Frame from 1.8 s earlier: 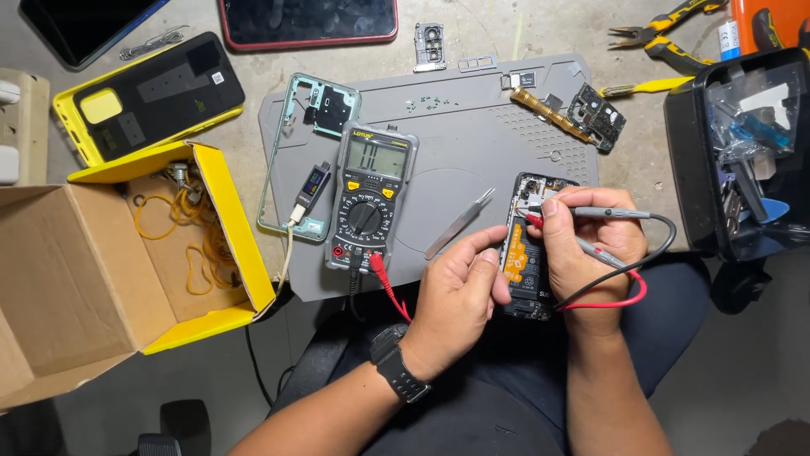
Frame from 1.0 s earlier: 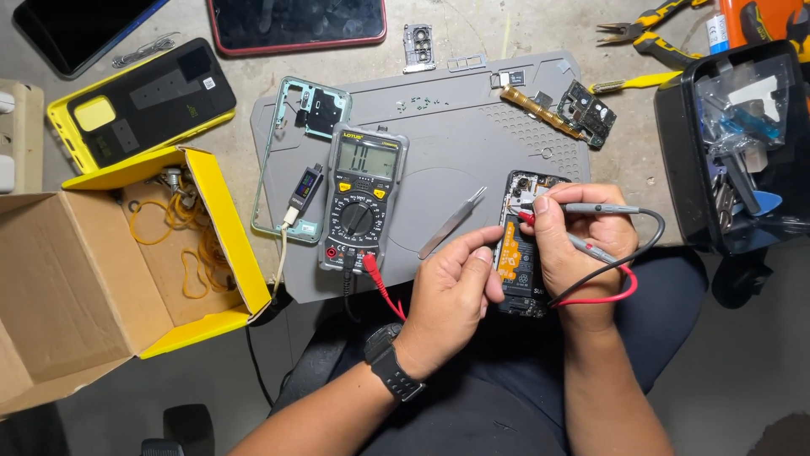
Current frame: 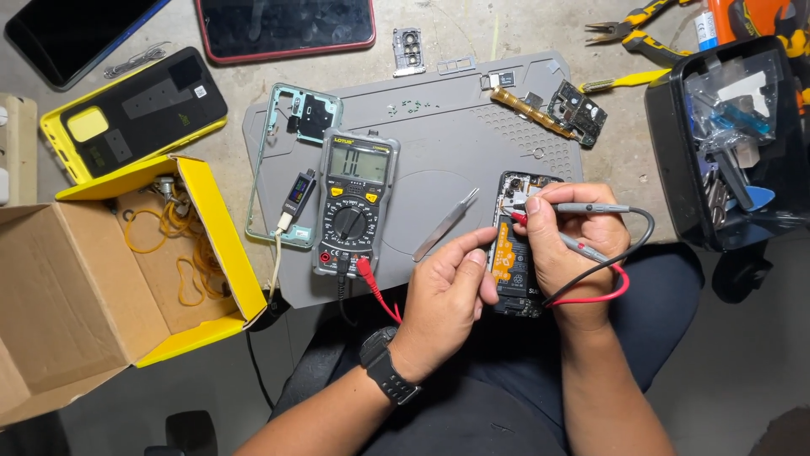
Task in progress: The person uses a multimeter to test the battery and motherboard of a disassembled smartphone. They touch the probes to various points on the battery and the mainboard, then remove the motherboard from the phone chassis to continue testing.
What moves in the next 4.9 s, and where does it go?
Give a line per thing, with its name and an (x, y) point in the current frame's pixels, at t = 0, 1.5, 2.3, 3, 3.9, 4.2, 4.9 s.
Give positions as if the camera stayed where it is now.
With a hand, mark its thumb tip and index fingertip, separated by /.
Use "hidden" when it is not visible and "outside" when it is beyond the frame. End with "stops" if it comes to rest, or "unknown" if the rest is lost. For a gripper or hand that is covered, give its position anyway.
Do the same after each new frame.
red and black multimeter probes: (572, 225) (724, 204) (590, 130) (612, 179) (586, 325) (584, 321) (573, 310)
smartphone motherboard: (577, 113) (577, 113) (574, 110) (587, 143) (532, 276) (524, 269) (516, 265)
left hand: (476, 254)/(495, 231) (508, 300)/(486, 242) (499, 321)/(487, 248) (492, 324)/(480, 253) (506, 268)/(510, 256) (499, 266)/(501, 248) (489, 262)/(492, 242)
right hand: (536, 195)/(547, 201) (705, 162)/(668, 171) (575, 140)/(599, 96) (596, 170)/(632, 121) (527, 331)/(559, 275) (529, 308)/(548, 275) (522, 303)/(545, 263)

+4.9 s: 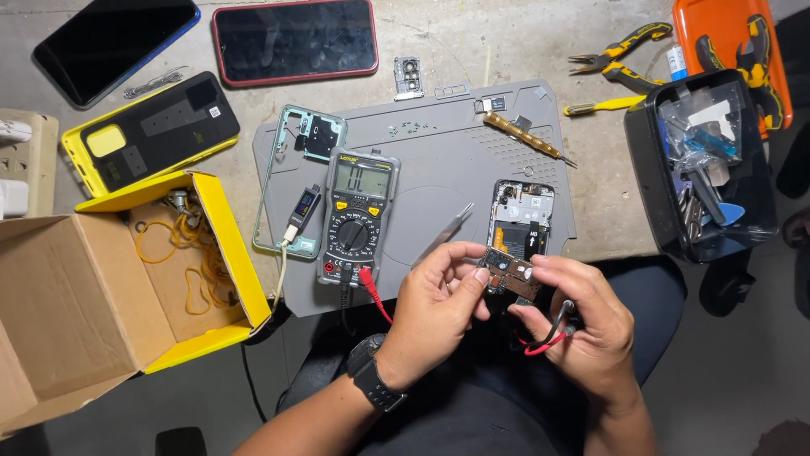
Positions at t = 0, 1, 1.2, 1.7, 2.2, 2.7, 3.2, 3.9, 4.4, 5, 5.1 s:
red and black multimeter probes: (564, 317) (576, 320) (575, 318) (585, 313) (605, 258) (602, 248) (603, 242) (606, 245) stops
smartphone motherboard: (510, 275) (514, 278) (514, 277) (528, 275) (541, 228) (537, 222) stops
left hand: (485, 272)/(487, 253) (486, 274)/(489, 253) (487, 273)/(490, 248) (501, 285)/(502, 248) (515, 278)/(509, 225) (506, 268)/(502, 222) (501, 263)/(502, 219) (500, 262)/(501, 221) (500, 262)/(502, 222) (501, 265)/(501, 225) (499, 267)/(494, 224)
right hand: (517, 311)/(537, 273) (539, 296)/(545, 282) (539, 295)/(546, 283) (554, 289)/(554, 282) (561, 245)/(574, 234) (556, 235)/(568, 226) (556, 233)/(566, 222) (557, 233)/(569, 222) stops

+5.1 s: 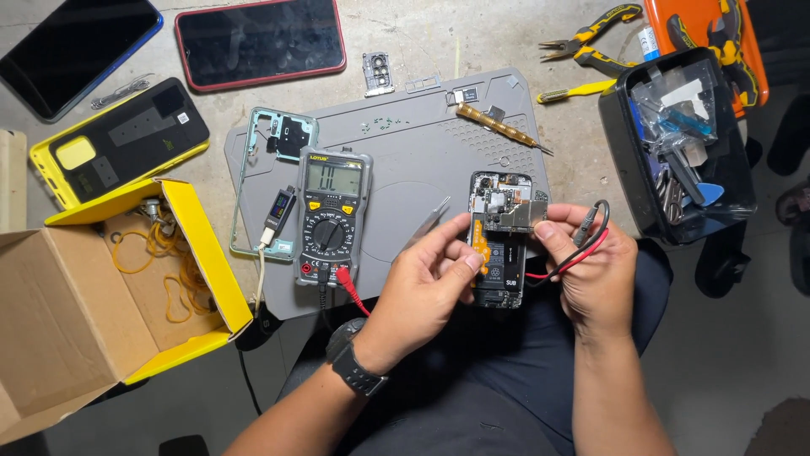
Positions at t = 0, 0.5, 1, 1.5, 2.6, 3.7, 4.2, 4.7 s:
red and black multimeter probes: (587, 229) (588, 230) (588, 231) (589, 239) (585, 247) (580, 248) (578, 247) (581, 241)
smartphone motherboard: (515, 209) (517, 210) (516, 214) (518, 220) (511, 239) (510, 237) (517, 231) (524, 214)
metal tweezers: (429, 222) (386, 214) stops
left hand: (476, 259)/(471, 216) (454, 249)/(443, 210) (471, 236)/(483, 222) (471, 239)/(483, 222) (469, 243)/(483, 218) (468, 242)/(482, 217) (472, 242)/(481, 219) (476, 241)/(487, 223)
right hand: (539, 221)/(552, 208) (541, 220)/(554, 209) (540, 223)/(553, 211) (540, 226)/(555, 217) (535, 238)/(546, 234) (531, 235)/(540, 229) (527, 235)/(541, 223) (538, 227)/(546, 223)

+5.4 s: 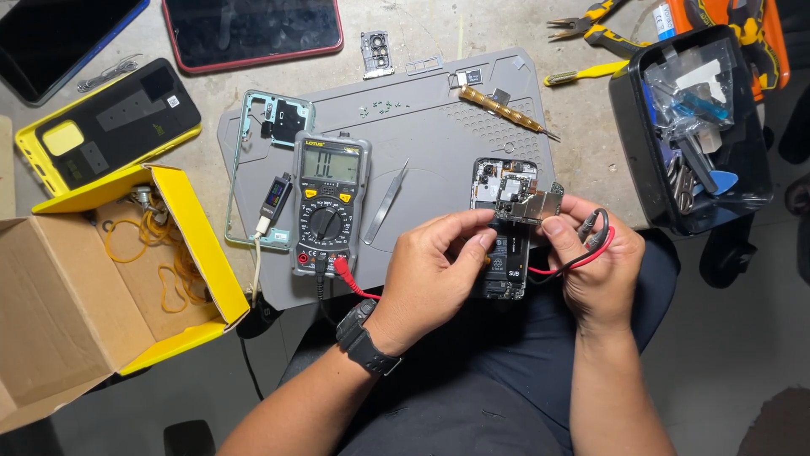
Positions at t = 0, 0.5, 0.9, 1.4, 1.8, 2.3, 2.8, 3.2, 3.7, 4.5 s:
smartphone motherboard: (528, 201) (532, 208) (538, 247) (538, 246) (540, 233) (532, 220) stops
left hand: (482, 233)/(493, 213) (481, 233)/(493, 221) (490, 251)/(499, 243) (492, 254)/(501, 246) (499, 242)/(508, 236) (492, 235)/(502, 224) (486, 234)/(497, 221) stops
right hand: (542, 215)/(554, 199) (546, 218)/(558, 206) (528, 239)/(554, 224) (527, 244)/(552, 221) (532, 232)/(548, 218) (527, 238)/(539, 219) (536, 246)/(542, 218) (536, 250)/(547, 192) (541, 249)/(550, 194) (543, 246)/(551, 191)

